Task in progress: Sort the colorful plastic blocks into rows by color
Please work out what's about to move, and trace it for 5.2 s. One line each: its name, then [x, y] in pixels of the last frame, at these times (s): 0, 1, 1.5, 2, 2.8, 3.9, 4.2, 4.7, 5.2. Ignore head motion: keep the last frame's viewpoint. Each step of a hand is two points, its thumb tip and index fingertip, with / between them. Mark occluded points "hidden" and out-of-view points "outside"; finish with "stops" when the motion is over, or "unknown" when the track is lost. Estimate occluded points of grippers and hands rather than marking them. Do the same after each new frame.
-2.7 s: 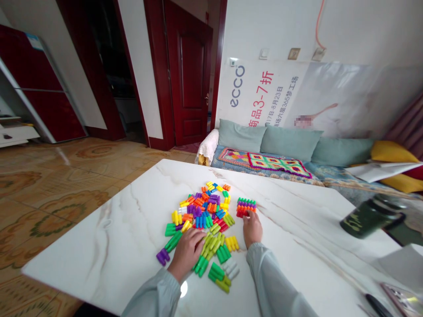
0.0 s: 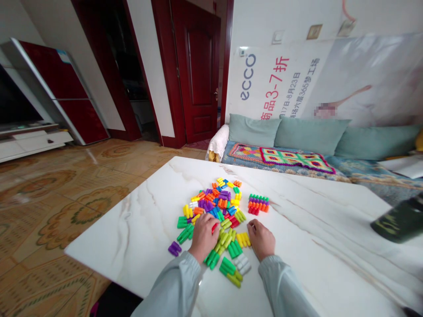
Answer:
red plastic block: [234, 221] [232, 217] [231, 215] [238, 226] [236, 225] [233, 224] [241, 227] [243, 225] [244, 225]
red plastic block: [215, 228] hidden hidden [196, 242] stops
red plastic block: hidden hidden [224, 214] [229, 220] [232, 224] [227, 220] [230, 217] stops
left hand: [218, 226]/[221, 225] [233, 220]/[234, 215] [232, 217]/[229, 210] [233, 225]/[236, 216] [235, 228]/[238, 219] [229, 226]/[232, 219] [230, 225]/[234, 223] [203, 211]/[208, 206] [205, 247]/[211, 243]
right hand: [250, 225]/[250, 228] [250, 225]/[250, 228] [243, 226]/[243, 222] [245, 225]/[242, 226] [243, 228]/[241, 231] [238, 231]/[236, 219] [242, 228]/[237, 228] [243, 227]/[240, 226] [244, 228]/[243, 226]

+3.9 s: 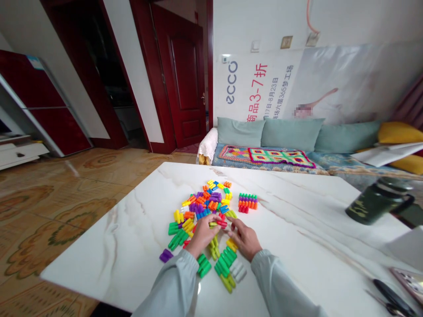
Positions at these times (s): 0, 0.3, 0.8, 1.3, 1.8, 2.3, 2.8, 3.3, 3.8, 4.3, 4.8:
red plastic block: [223, 224] [231, 226] [233, 224] [233, 223] [218, 223] [218, 223] [220, 218] stops
yellow plastic block: [232, 245] [232, 245] [232, 245] [232, 245] [232, 245] [230, 242] [231, 221] stops
lime green plastic block: [229, 283] [229, 283] [229, 283] [229, 283] [229, 283] [227, 282] [222, 264] [218, 249] [223, 250] [221, 249] [222, 244]
green plastic block: [222, 268] [222, 268] [222, 268] [222, 268] [222, 268] [222, 268] [216, 243] [211, 247] [217, 243] [208, 246] [209, 251]
green plastic block: [229, 256] [229, 256] [229, 256] [229, 256] [229, 256] [224, 255] [222, 229] [218, 232] stops
left hand: [220, 227]/[223, 219] [221, 225]/[224, 223] [194, 214]/[198, 209] [197, 250]/[203, 245] [206, 260]/[207, 249] [205, 259]/[208, 251] [204, 254]/[206, 253] [201, 250]/[206, 242] [201, 250]/[206, 239] [208, 246]/[212, 241] [202, 245]/[209, 230]
right hand: [229, 231]/[226, 219] [232, 227]/[229, 227] [234, 226]/[231, 226] [235, 227]/[234, 225] [229, 225]/[229, 219] [222, 284]/[232, 247] [226, 246]/[227, 228] [221, 256]/[216, 239] [220, 250]/[223, 242] [221, 253]/[219, 245] [225, 247]/[222, 239]

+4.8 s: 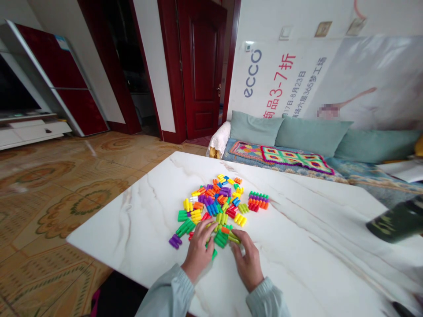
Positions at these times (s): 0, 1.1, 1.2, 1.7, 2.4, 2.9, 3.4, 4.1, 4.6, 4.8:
green plastic block: [213, 254] [213, 254] [213, 254] [213, 254] [205, 242] [204, 242] [204, 241] [214, 240] [217, 228] [221, 229]
green plastic block: [185, 228] [185, 228] [185, 228] [187, 226] [189, 220] [219, 242] [202, 222] [208, 220] stops
left hand: [211, 236]/[219, 223] [210, 233]/[213, 219] [209, 232]/[212, 219] [191, 227]/[194, 220] [190, 224]/[190, 217] [223, 246]/[223, 241] [203, 224]/[205, 217] [214, 249]/[223, 234] [213, 229]/[218, 225] [215, 228]/[219, 225]
right hand: [234, 242]/[231, 233] [238, 239]/[237, 225] [238, 239]/[238, 226] [237, 240]/[236, 228] [214, 267]/[208, 250] [229, 249]/[221, 239] [234, 241]/[230, 232] [236, 240]/[233, 230] [234, 242]/[231, 231] [232, 242]/[231, 229]

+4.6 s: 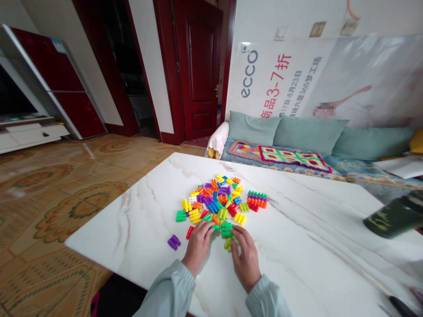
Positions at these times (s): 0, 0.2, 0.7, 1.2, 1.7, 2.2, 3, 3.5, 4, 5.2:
green plastic block: [215, 228] [220, 228] [224, 233] [224, 233] [224, 233] [224, 233] [224, 233] [211, 228] [218, 246] [218, 246]
lime green plastic block: [244, 208] [244, 208] [244, 208] [244, 208] [244, 208] [244, 208] [244, 208] [240, 209] hidden [223, 228]
right hand: [233, 241]/[230, 231] [230, 241]/[229, 229] [236, 239]/[236, 230] [254, 217]/[252, 212] [254, 215]/[252, 212] [254, 209]/[257, 207] [257, 209]/[256, 205] [242, 210]/[241, 206] [236, 210]/[240, 208] [224, 232]/[224, 229]

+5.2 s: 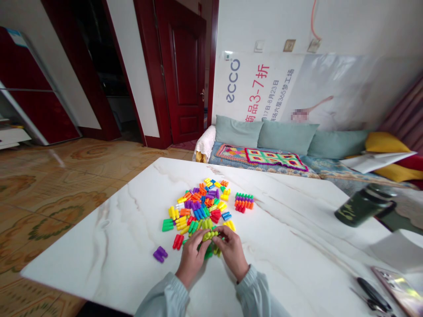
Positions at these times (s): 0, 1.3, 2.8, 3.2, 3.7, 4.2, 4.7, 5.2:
red plastic block: [215, 216] [213, 214] hidden hidden [260, 239] [256, 228] [255, 220] [250, 211]
right hand: [213, 237]/[213, 234] [217, 217]/[213, 214] [246, 211]/[241, 209] [245, 209]/[240, 207] [253, 218]/[251, 215] [255, 231]/[254, 226] [251, 221]/[251, 221] [252, 213]/[250, 208]

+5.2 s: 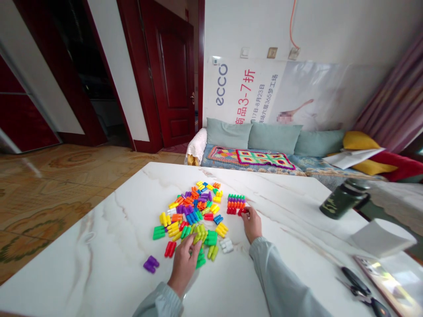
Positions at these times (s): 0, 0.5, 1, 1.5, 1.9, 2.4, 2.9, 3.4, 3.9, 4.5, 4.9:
lime green plastic block: [200, 237] [200, 237] [200, 237] [204, 239] [205, 239] [205, 237] [199, 238] [204, 238] [204, 240] [202, 244] [234, 220]
left hand: [200, 240]/[200, 237] [200, 241]/[199, 237] [199, 242]/[199, 236] [201, 243]/[202, 236] [201, 244]/[202, 238] [201, 245]/[201, 241] [200, 242]/[202, 249] [199, 241]/[204, 242] [200, 243]/[203, 236] [201, 246]/[204, 237] [198, 243]/[200, 233]
right hand: [244, 213]/[242, 209] [243, 213]/[244, 208] [221, 230]/[218, 228] [209, 242]/[207, 240] [210, 241]/[208, 239] [210, 242]/[208, 235] [207, 247]/[203, 238] [205, 244]/[201, 229] [208, 245]/[208, 244] [208, 245]/[201, 241] [239, 217]/[238, 215]

